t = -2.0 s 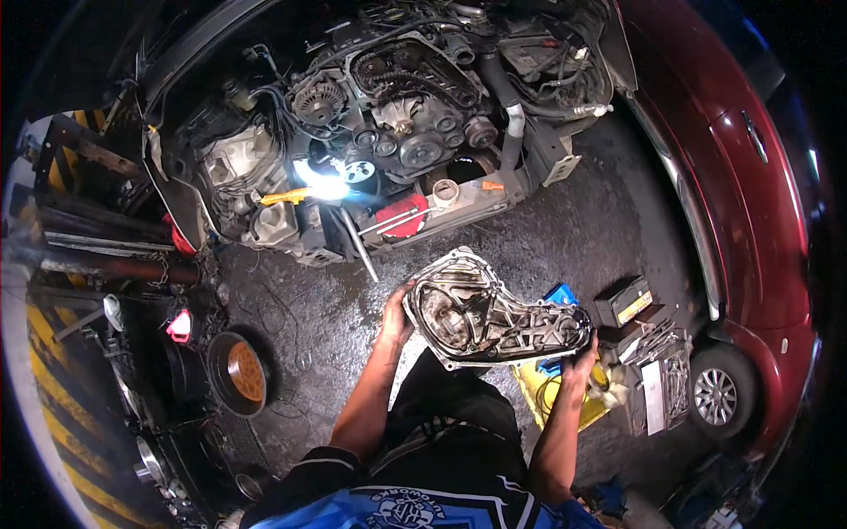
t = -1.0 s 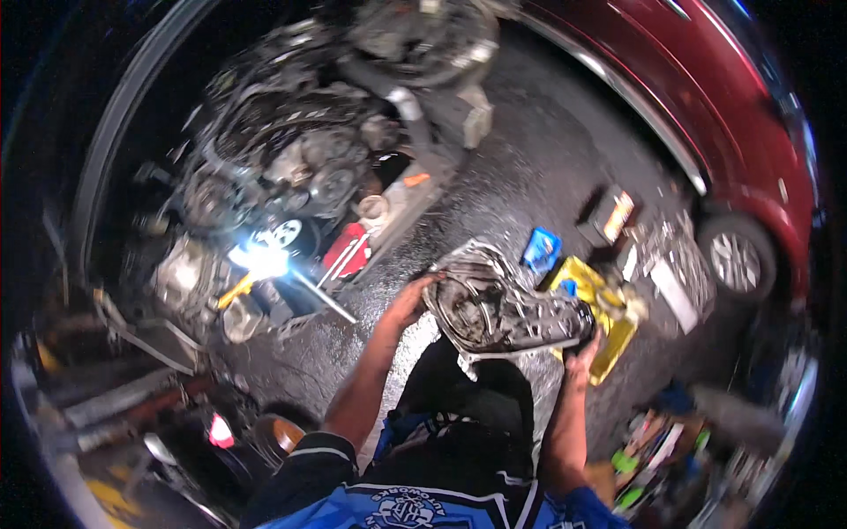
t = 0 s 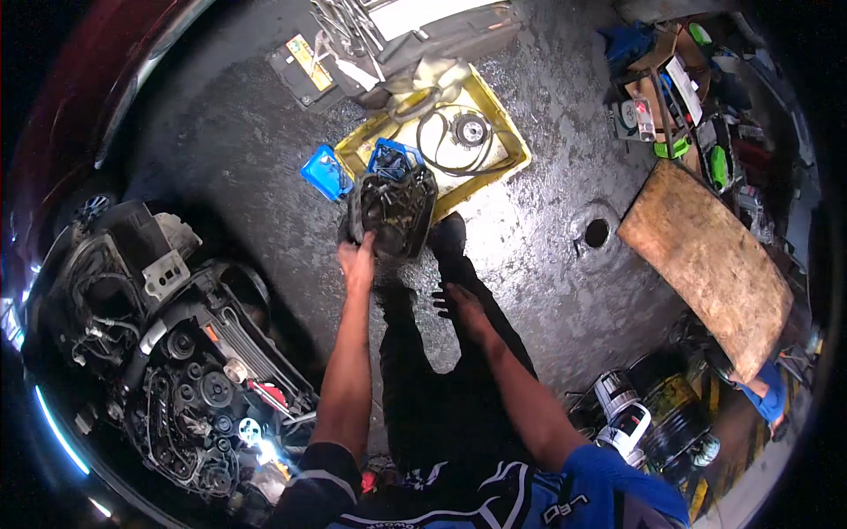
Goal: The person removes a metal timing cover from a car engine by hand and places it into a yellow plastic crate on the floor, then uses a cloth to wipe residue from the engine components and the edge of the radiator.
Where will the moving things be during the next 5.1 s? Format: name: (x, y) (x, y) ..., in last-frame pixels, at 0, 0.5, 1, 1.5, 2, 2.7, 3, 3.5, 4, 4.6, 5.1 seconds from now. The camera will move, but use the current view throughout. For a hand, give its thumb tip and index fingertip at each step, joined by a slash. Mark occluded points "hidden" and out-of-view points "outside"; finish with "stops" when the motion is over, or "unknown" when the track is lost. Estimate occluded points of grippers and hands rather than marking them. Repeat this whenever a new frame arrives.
metal timing cover: (393, 212) (407, 188) (403, 195) (426, 174) (438, 166) (467, 171) (444, 182) (448, 175) (471, 137) (464, 180) (444, 164)
left hand: (371, 232)/(363, 239) (376, 205)/(376, 201) (374, 212)/(370, 204) (422, 195)/(401, 181) (445, 181)/(432, 186) (480, 195)/(466, 187) (439, 215)/(443, 211) (443, 213)/(445, 211) (455, 232)/(453, 221) (404, 311)/(405, 309) (400, 333)/(397, 326)
right hand: (451, 286)/(441, 286) (458, 295)/(446, 297) (453, 291)/(439, 294) (465, 262)/(452, 265) (472, 194)/(459, 193) (490, 202)/(494, 195) (461, 227)/(466, 208) (463, 221)/(464, 208) (510, 141)/(521, 144) (484, 232)/(484, 225) (486, 224)/(486, 204)

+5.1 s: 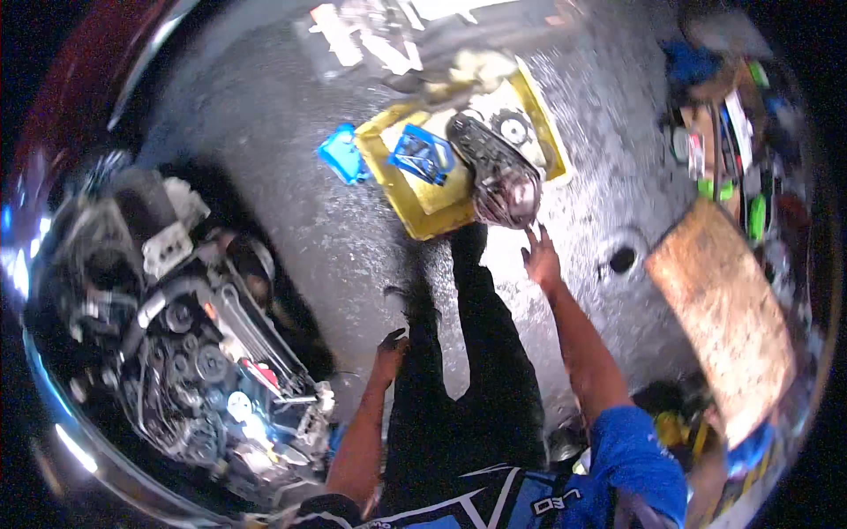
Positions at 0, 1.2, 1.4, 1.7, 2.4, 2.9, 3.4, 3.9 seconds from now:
left hand: (406, 339)/(404, 329) (425, 450)/(420, 443) (441, 430)/(444, 423) (413, 452)/(427, 439) (299, 434)/(311, 429) (273, 431)/(273, 437) (269, 436)/(264, 442) (269, 426)/(257, 429)
right hand: (525, 249)/(531, 227) (349, 338)/(350, 338) (370, 279)/(365, 284) (354, 324)/(366, 316) (220, 276)/(233, 272) (162, 232)/(159, 212) (149, 242)/(150, 223) (147, 242)/(149, 224)

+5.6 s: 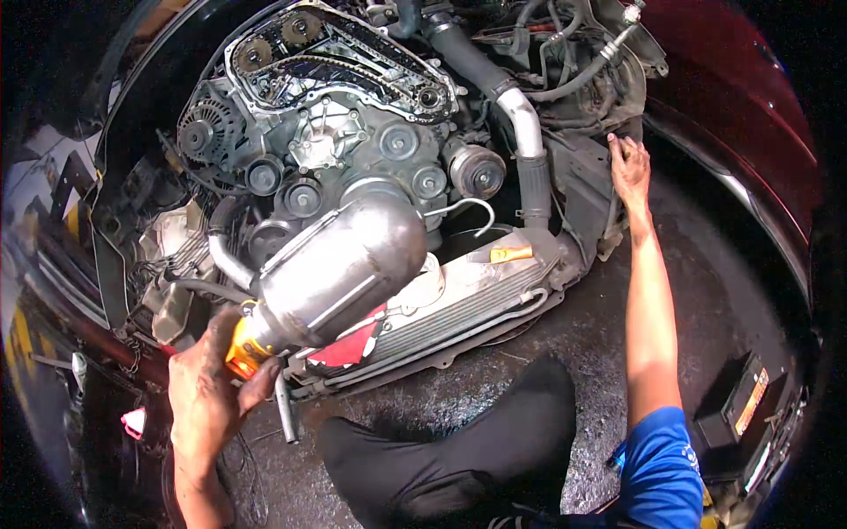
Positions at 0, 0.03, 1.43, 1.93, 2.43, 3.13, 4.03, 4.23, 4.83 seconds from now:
work light with yellow handle: (311, 294) (319, 293) (330, 297) (225, 285) (194, 301) (186, 308) (176, 313) (179, 315) (182, 317)
left hand: (269, 363)/(235, 313) (278, 367)/(244, 318) (317, 375)/(276, 338) (241, 358)/(210, 333) (221, 370)/(188, 344) (215, 373)/(183, 351) (208, 380)/(174, 358) stops

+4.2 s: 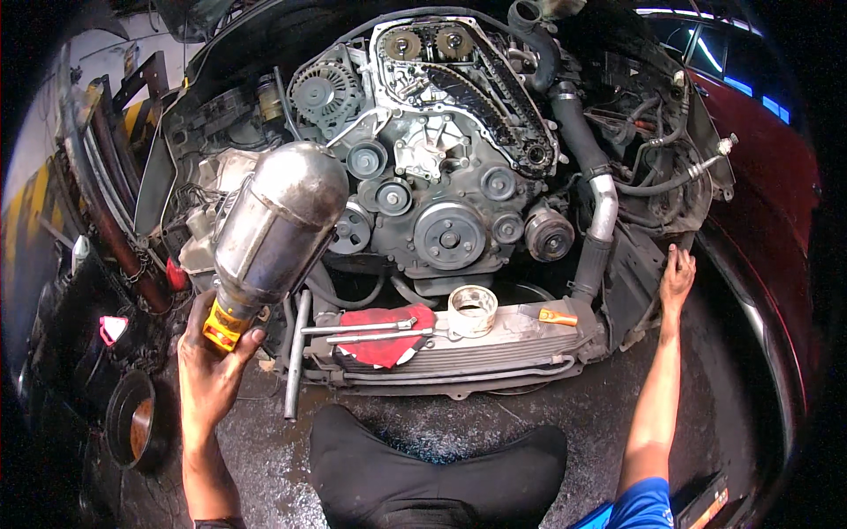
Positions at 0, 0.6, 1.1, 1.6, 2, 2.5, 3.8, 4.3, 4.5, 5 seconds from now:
work light with yellow handle: (265, 254) (266, 257) (266, 257) (266, 256) (265, 256) (265, 257) (276, 248) (188, 185) (195, 171) (224, 146)

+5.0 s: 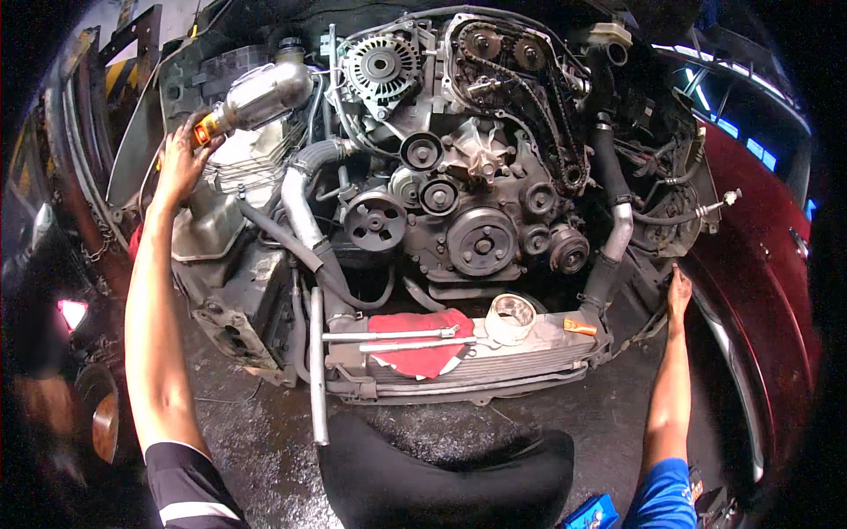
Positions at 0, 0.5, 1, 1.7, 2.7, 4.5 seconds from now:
work light with yellow handle: (245, 106) (250, 121) (252, 126) (251, 125) (256, 143) (228, 179)
left hand: (217, 141)/(204, 115) (226, 157)/(218, 130) (226, 160)/(219, 126) (227, 157)/(220, 127) (227, 159)/(226, 140) (193, 199)/(191, 174)
right hand: (675, 264)/(672, 274) (679, 263)/(681, 272) (681, 264)/(678, 276) (680, 267)/(682, 272) (681, 284)/(687, 280) (659, 499)/(641, 495)

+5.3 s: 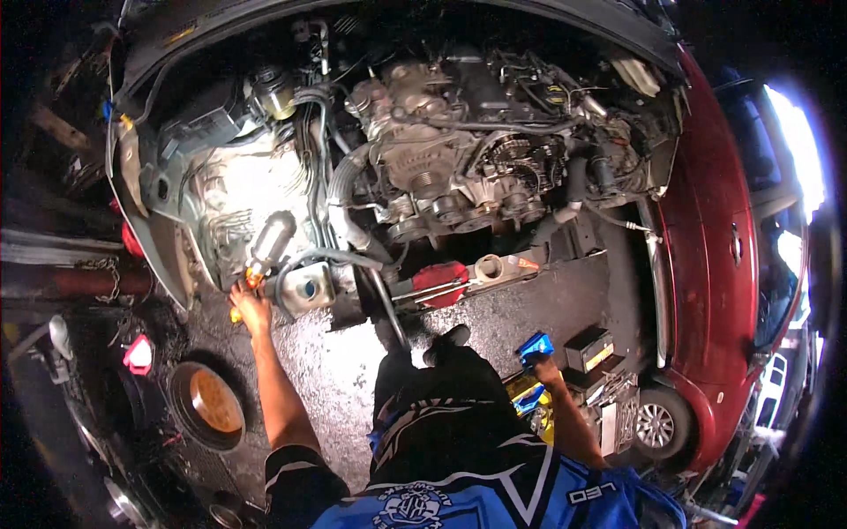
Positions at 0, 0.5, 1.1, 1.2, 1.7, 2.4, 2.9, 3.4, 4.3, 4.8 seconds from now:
work light with yellow handle: (263, 255) (269, 265) (276, 255) (281, 254) (279, 251) (353, 129) (429, 84) (429, 93) (423, 89) (423, 89)
left hand: (284, 274)/(262, 267) (276, 285)/(257, 279) (277, 273)/(262, 254) (280, 274)/(265, 255) (276, 275)/(264, 261) (335, 178)/(316, 151) (425, 120)/(400, 94) (436, 122)/(419, 98) (388, 339)/(364, 332) (400, 426)/(390, 428)
right hand: (551, 372)/(545, 364) (528, 376)/(524, 371) (528, 362)/(524, 360) (527, 368)/(524, 362) (528, 363)/(525, 363) (522, 353)/(517, 354) (539, 363)/(531, 360) (548, 320)/(541, 321) (559, 312)/(553, 315) (558, 342)/(554, 349)

